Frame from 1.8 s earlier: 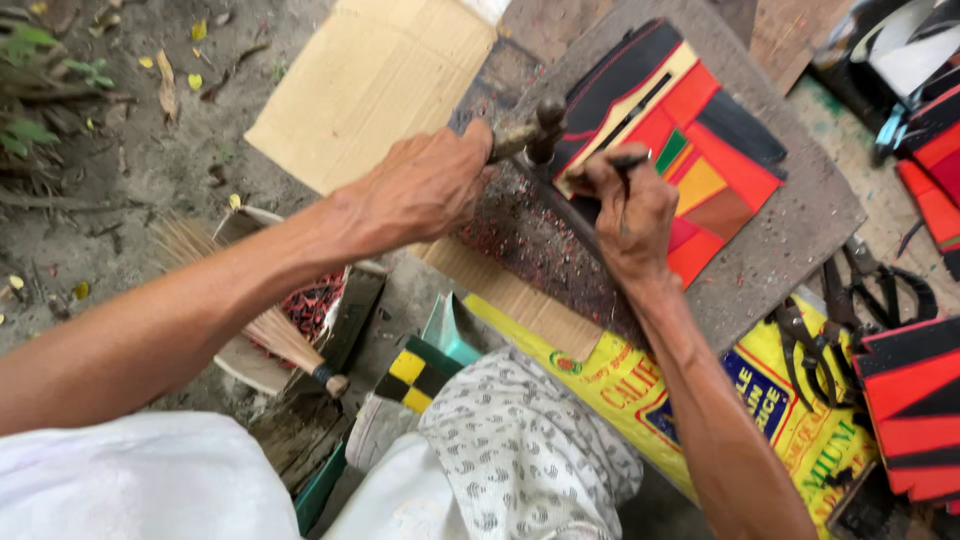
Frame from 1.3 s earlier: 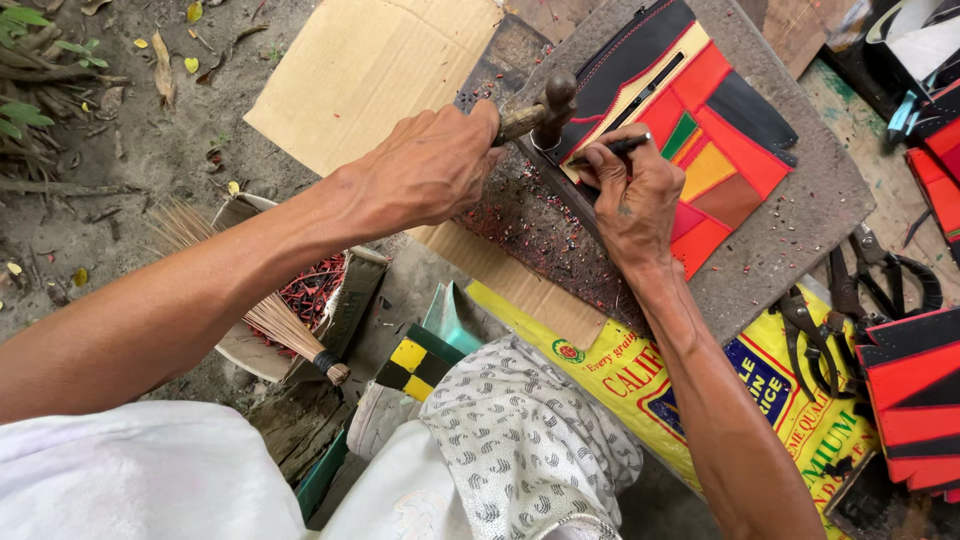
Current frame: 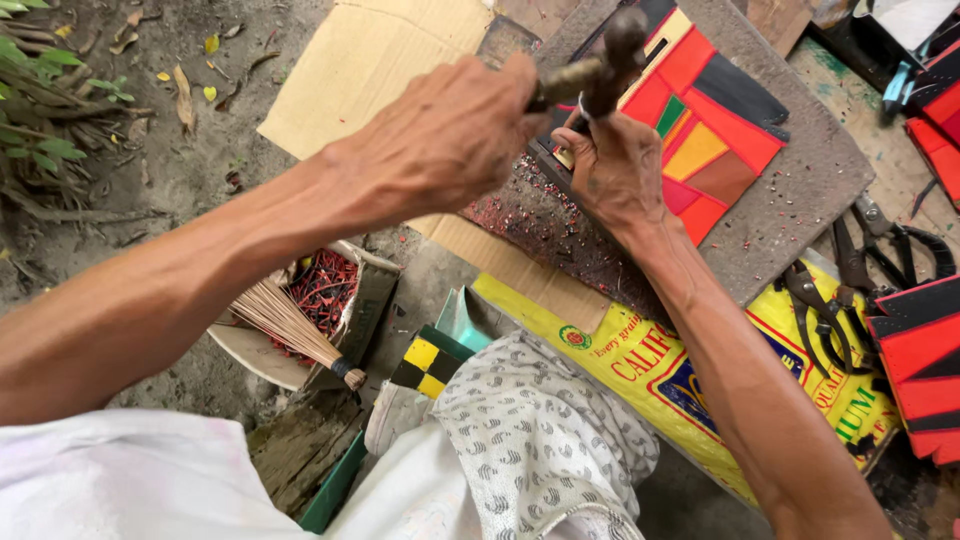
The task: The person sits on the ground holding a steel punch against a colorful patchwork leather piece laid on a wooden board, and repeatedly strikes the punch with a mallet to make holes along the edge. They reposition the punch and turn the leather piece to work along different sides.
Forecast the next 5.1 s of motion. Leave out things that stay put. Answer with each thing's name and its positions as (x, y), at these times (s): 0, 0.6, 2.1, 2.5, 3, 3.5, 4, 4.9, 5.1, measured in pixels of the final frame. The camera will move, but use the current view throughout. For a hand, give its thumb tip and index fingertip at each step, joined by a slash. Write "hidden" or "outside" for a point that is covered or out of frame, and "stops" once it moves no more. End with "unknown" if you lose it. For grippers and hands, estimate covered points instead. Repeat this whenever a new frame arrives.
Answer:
ball-peen hammer with wooden handle: (582, 77) (534, 75) (540, 113) (609, 81) (629, 40) (564, 95) (569, 37) (541, 62) (545, 96)
steel hole punch: (576, 121) (572, 129) (600, 145) (595, 140) (590, 136) (577, 141) (634, 154) (659, 95) (724, 90)
colorful patchwork leather piece with cream strip: (678, 123) (678, 123) (678, 123) (678, 123) (678, 123) (678, 123) (678, 123) (630, 100) (631, 114)
left hand: (565, 101)/(517, 81) (506, 120)/(463, 120) (516, 144)/(473, 140) (568, 125)/(517, 110) (569, 115)/(523, 98) (538, 129)/(493, 130) (558, 110)/(530, 88) (537, 135)/(502, 82) (529, 138)/(498, 95)
right hand: (555, 126)/(572, 126) (550, 135)/(573, 136) (577, 144)/(588, 150) (572, 140)/(587, 143) (567, 141)/(583, 142) (564, 147)/(579, 138) (620, 144)/(619, 158) (674, 74)/(647, 95) (753, 81)/(712, 99)

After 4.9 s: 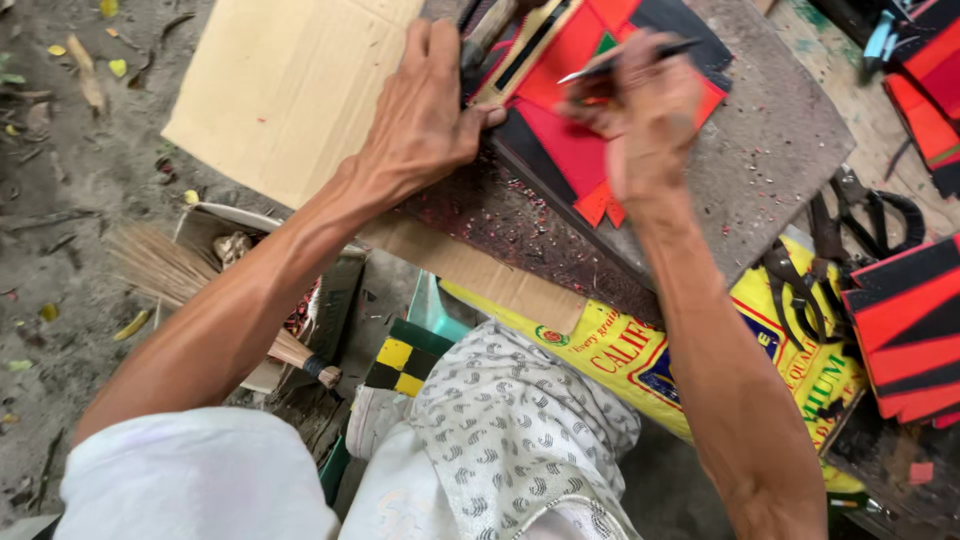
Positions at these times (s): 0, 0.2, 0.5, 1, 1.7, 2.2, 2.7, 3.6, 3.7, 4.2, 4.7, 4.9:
ball-peen hammer with wooden handle: (494, 23) (501, 63) (498, 61) (503, 73) (502, 69) (498, 70) (507, 69) (517, 70) (515, 65) (526, 72) outside outside
steel hole punch: (627, 60) (698, 53) (607, 144) (667, 188) (593, 255) (592, 240) (583, 251) (591, 132) (588, 138) (596, 112) (565, 104) (558, 93)
left hand: (495, 108)/(452, 49) (487, 112)/(448, 64) (484, 117)/(448, 74) (491, 117)/(457, 72) (500, 129)/(452, 77) (499, 125)/(451, 79) (512, 128)/(454, 71) (505, 118)/(470, 68) (497, 122)/(464, 74) (518, 123)/(478, 63) (483, 49)/(449, 19) (463, 7)/outside
right hand: (644, 36)/(614, 59) (730, 44)/(685, 62) (607, 131)/(593, 146) (639, 173)/(628, 165) (581, 240)/(589, 232) (582, 233)/(589, 221) (581, 239)/(586, 229) (575, 124)/(576, 131) (569, 129)/(576, 134) (597, 98)/(590, 103) (549, 95)/(552, 102) (539, 87)/(546, 98)

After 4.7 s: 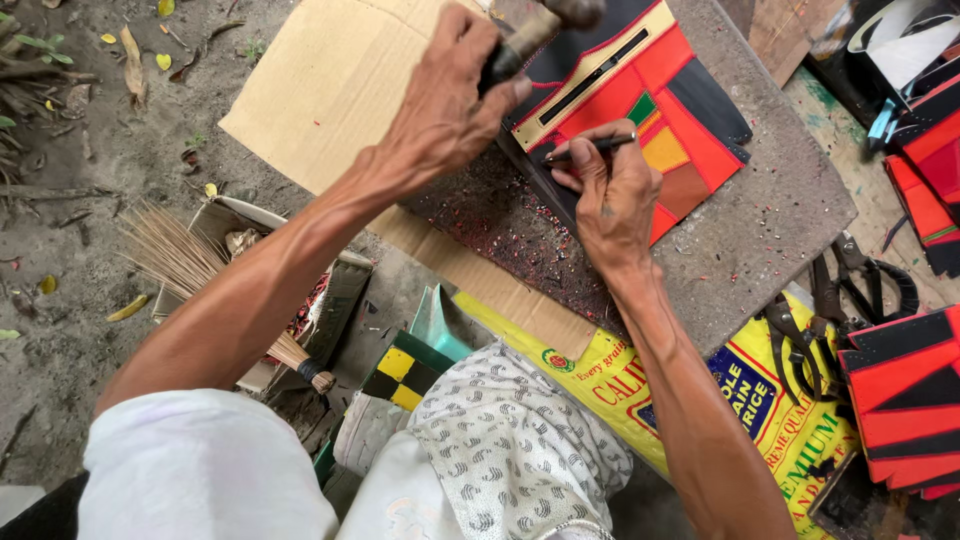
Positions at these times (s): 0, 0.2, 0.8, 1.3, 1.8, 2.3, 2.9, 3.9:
ball-peen hammer with wooden handle: (533, 33) (508, 12) (510, 29) (590, 44) (600, 6) (574, 33) (548, 61) (612, 50)
steel hole punch: (593, 145) (587, 134) (581, 132) (563, 122) (562, 117) (551, 117) (577, 128) (566, 128)
left hand: (522, 87)/(494, 57) (513, 48)/(484, 27) (500, 71)/(460, 79) (564, 74)/(519, 62) (550, 75)/(503, 61) unknown
right hand: (579, 135)/(580, 142) (570, 127)/(575, 138) (566, 122)/(570, 137) (547, 125)/(551, 132) (545, 121)/(549, 130) (534, 125)/(542, 132) (555, 126)/(560, 135) (544, 132)/(548, 133)

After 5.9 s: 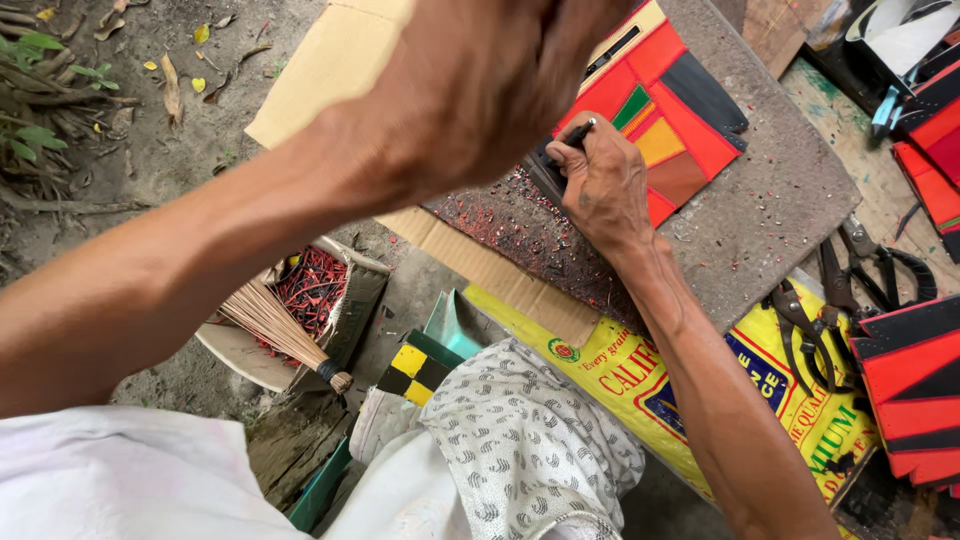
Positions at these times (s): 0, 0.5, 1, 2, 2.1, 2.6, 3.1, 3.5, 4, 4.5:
ball-peen hammer with wooden handle: hidden (525, 30) (531, 39) (562, 87) (562, 87) (564, 85) (594, 30) (592, 40) (579, 99) (535, 91)
steel hole punch: (574, 135) (579, 155) (585, 165) (616, 169) (608, 165) (603, 159) (590, 147) (587, 146) (572, 148) (575, 150)
left hand: (601, 54)/(589, 20) (533, 89)/(496, 61) (522, 113)/(497, 92) (538, 157)/(525, 109) (537, 158)/(524, 110) (538, 156)/(524, 111) (560, 85)/(541, 62) (575, 94)/(562, 51) (537, 126)/(501, 104) (508, 139)/(468, 131)
right hand: (555, 141)/(567, 146) (558, 150)/(570, 152) (561, 157)/(574, 163) (605, 155)/(603, 160) (591, 158)/(593, 166) (580, 153)/(588, 163) (568, 153)/(578, 159) (562, 150)/(575, 156) (550, 154)/(570, 153) (554, 158)/(571, 159)

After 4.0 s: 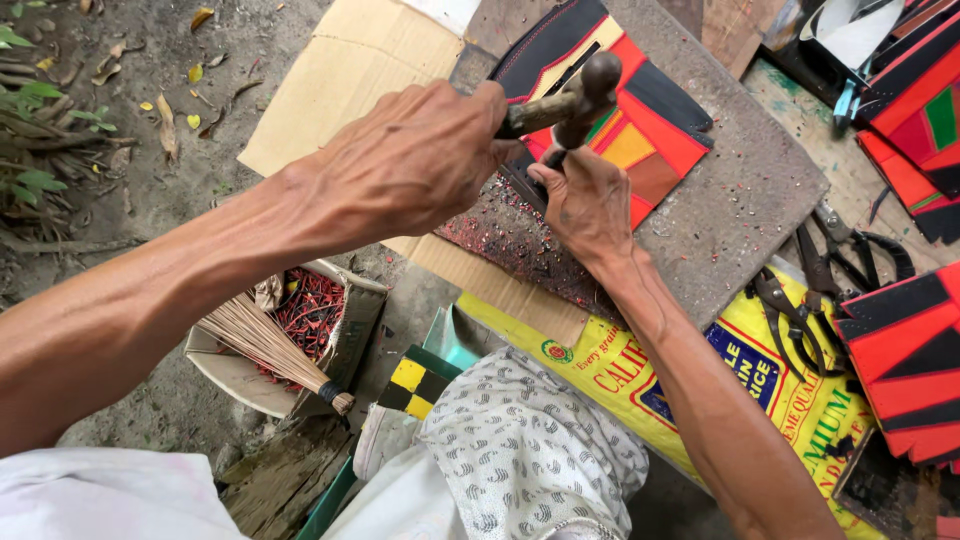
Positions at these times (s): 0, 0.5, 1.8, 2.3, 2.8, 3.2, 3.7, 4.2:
ball-peen hammer with wooden handle: (550, 110) (510, 105) (504, 150) (578, 63) (571, 132) (587, 115) (507, 155) (503, 162)
steel hole punch: (552, 158) (555, 159) (580, 169) (575, 167) (565, 170) (569, 167) (574, 155) (597, 169)
left hand: (513, 137)/(478, 118) (488, 151)/(450, 146) (481, 186)/(443, 179) (536, 125)/(494, 117) (546, 149)/(503, 135) (549, 154)/(523, 140) (483, 185)/(453, 180) (474, 194)/(447, 185)
right hand: (532, 164)/(551, 162) (536, 168)/(553, 168) (558, 172)/(565, 178) (550, 171)/(565, 173) (544, 171)/(559, 170) (543, 171)/(560, 171) (558, 155)/(570, 164) (577, 167)/(580, 174)

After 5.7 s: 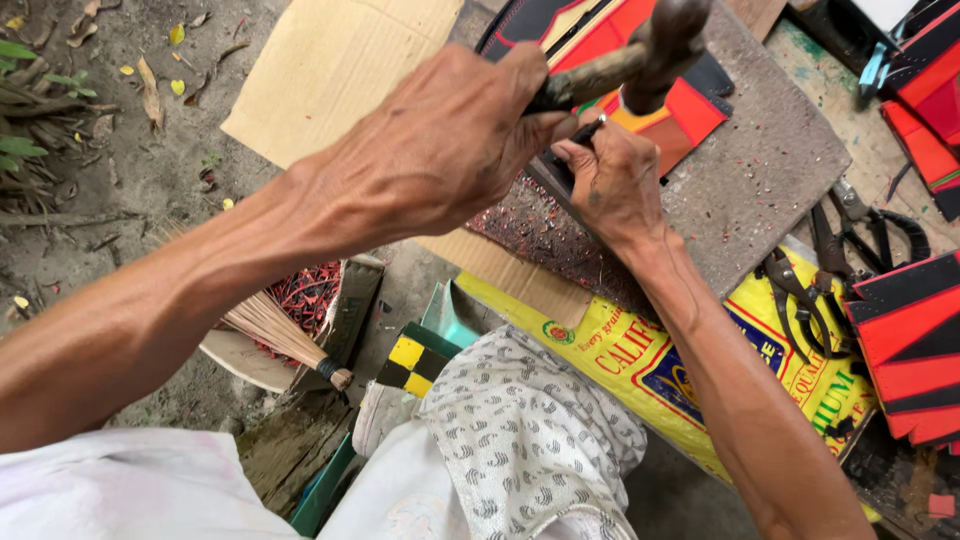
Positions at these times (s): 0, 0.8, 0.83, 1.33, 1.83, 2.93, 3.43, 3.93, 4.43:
ball-peen hammer with wooden handle: (607, 71) (547, 65) (552, 62) (625, 18) hidden (525, 125) (525, 126) (609, 93) (616, 31)
steel hole punch: (585, 132) (594, 138) (593, 138) (581, 134) (575, 135) (608, 151) (602, 149) (588, 145) (580, 145)
left hand: (567, 120)/(524, 94) (524, 105)/(481, 90) (529, 102)/(487, 81) (561, 85)/(529, 62) (582, 43)/(584, 18) (500, 163)/(461, 156) (498, 161)/(459, 158) (588, 135)/(539, 107) (591, 76)/(590, 56)
right hand: (562, 138)/(572, 139) (573, 142)/(573, 151) (573, 142)/(572, 151) (557, 140)/(571, 145) (553, 139)/(567, 141) (587, 143)/(591, 152) (578, 148)/(581, 159) (565, 147)/(579, 152) (555, 150)/(577, 153)

